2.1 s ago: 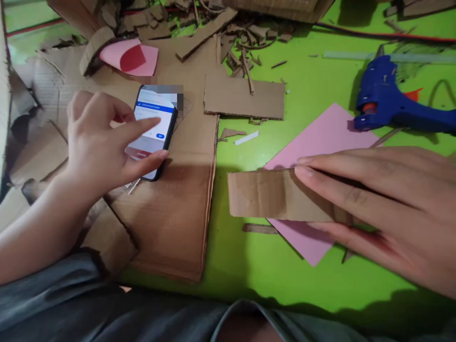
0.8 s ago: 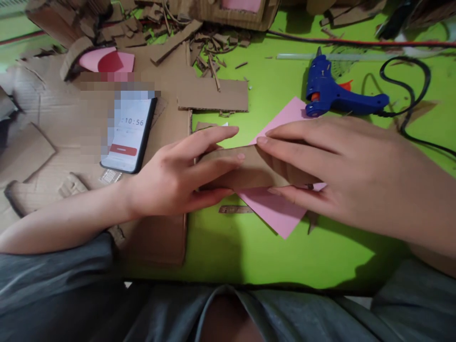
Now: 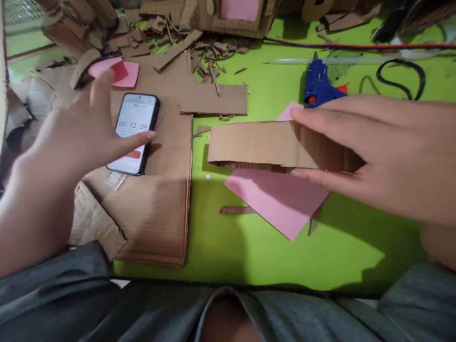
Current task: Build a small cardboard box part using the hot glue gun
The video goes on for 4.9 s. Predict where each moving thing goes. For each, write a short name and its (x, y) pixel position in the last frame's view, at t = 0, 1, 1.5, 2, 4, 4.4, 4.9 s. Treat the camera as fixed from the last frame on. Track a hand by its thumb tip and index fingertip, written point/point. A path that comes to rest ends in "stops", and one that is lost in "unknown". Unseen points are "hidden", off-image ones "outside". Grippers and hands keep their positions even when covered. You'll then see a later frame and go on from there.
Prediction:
black smartphone: (133, 133) (117, 97) (114, 100) stops
cardboard box part with side strip: (274, 145) (260, 150) (243, 132) (243, 135) (242, 109) (244, 104) (245, 105)
blue hot glue gun: (322, 87) (322, 87) (322, 87) (322, 87) hidden (320, 164) (316, 163)
left hand: (163, 142)/(116, 71) (134, 98)/(116, 68) (206, 147)/(204, 87) (201, 160)/(198, 113) (224, 167)/(212, 109) (219, 203)/(207, 112) (220, 202)/(205, 115)
right hand: (303, 161)/(278, 108) (281, 169)/(272, 119) (263, 157)/(265, 105) (373, 99)/(356, 74) unknown

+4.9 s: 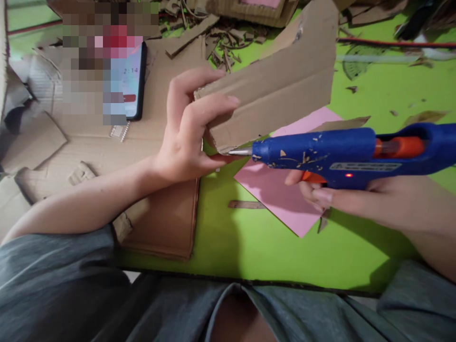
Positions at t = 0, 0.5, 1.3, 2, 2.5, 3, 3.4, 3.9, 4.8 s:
blue hot glue gun: (346, 157) (325, 152) (318, 152) (319, 153) (322, 152) (323, 150) (327, 149) (331, 148) (339, 149)
left hand: (233, 195)/(229, 100) (226, 200)/(223, 104) (233, 183)/(220, 101) (231, 183)/(220, 103) (229, 187)/(218, 106) (229, 191)/(217, 105) (216, 197)/(211, 108) (216, 199)/(208, 107) (212, 192)/(198, 110)
right hand: (305, 197)/(288, 182) (289, 194)/(289, 190) (304, 220)/(282, 191) (285, 202)/(287, 194) (285, 205)/(289, 193) (284, 200)/(291, 194) (291, 200)/(296, 195) (296, 198)/(299, 197) (299, 200)/(306, 197)

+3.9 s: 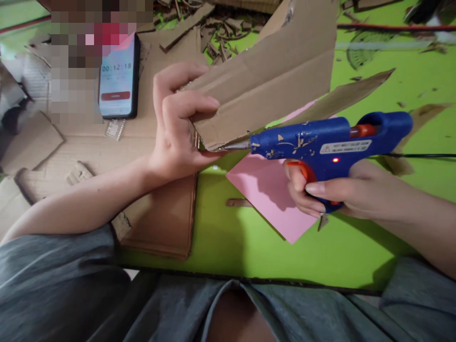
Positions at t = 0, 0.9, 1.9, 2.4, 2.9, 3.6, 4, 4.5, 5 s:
cardboard box part with side strip: (273, 78) (268, 79) (266, 79) (258, 90) (256, 105) (255, 106) (255, 104) (258, 101) (261, 99)
blue hot glue gun: (330, 144) (337, 144) (344, 143) (355, 137) (367, 132) (361, 131) (361, 131) (352, 136) (354, 138)
left hand: (214, 197)/(201, 102) (210, 191)/(192, 106) (196, 186)/(184, 105) (224, 175)/(204, 90) (229, 158)/(215, 97) (229, 157)/(219, 101) (229, 156)/(217, 100) (233, 158)/(224, 102) (237, 155)/(230, 105)
right hand: (294, 196)/(298, 195) (297, 199)/(306, 196) (313, 184)/(311, 194) (317, 177)/(301, 184) (322, 180)/(300, 177) (317, 194)/(296, 174) (315, 176)/(299, 175) (311, 183)/(291, 177) (307, 187)/(294, 184)

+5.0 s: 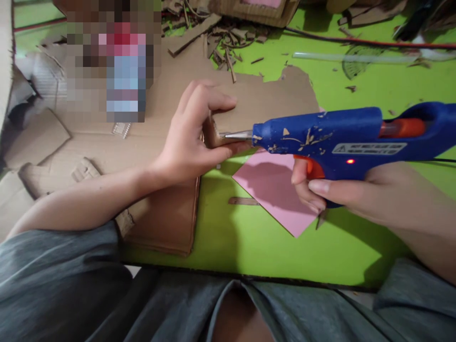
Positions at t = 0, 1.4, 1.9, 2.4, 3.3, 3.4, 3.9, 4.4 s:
cardboard box part with side strip: (264, 105) (260, 111) (254, 111) (254, 107) (251, 104) stops
blue hot glue gun: (346, 143) hidden hidden (379, 139) (368, 146) (367, 145) (370, 145) (375, 144)
left hand: (239, 156)/(234, 109) (225, 155)/(216, 99) (222, 151)/(212, 102) (230, 153)/(217, 99) (227, 161)/(216, 97) (229, 157)/(218, 96) (228, 152)/(212, 97) (223, 157)/(214, 95)

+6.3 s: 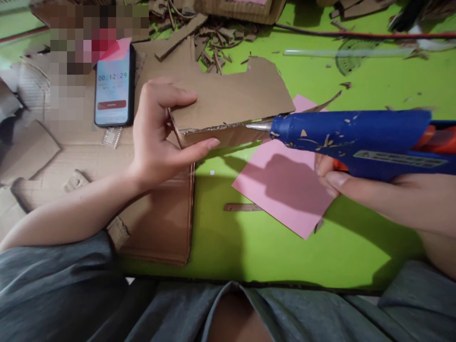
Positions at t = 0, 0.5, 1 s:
blue hot glue gun: (374, 146) (378, 144) (383, 142)

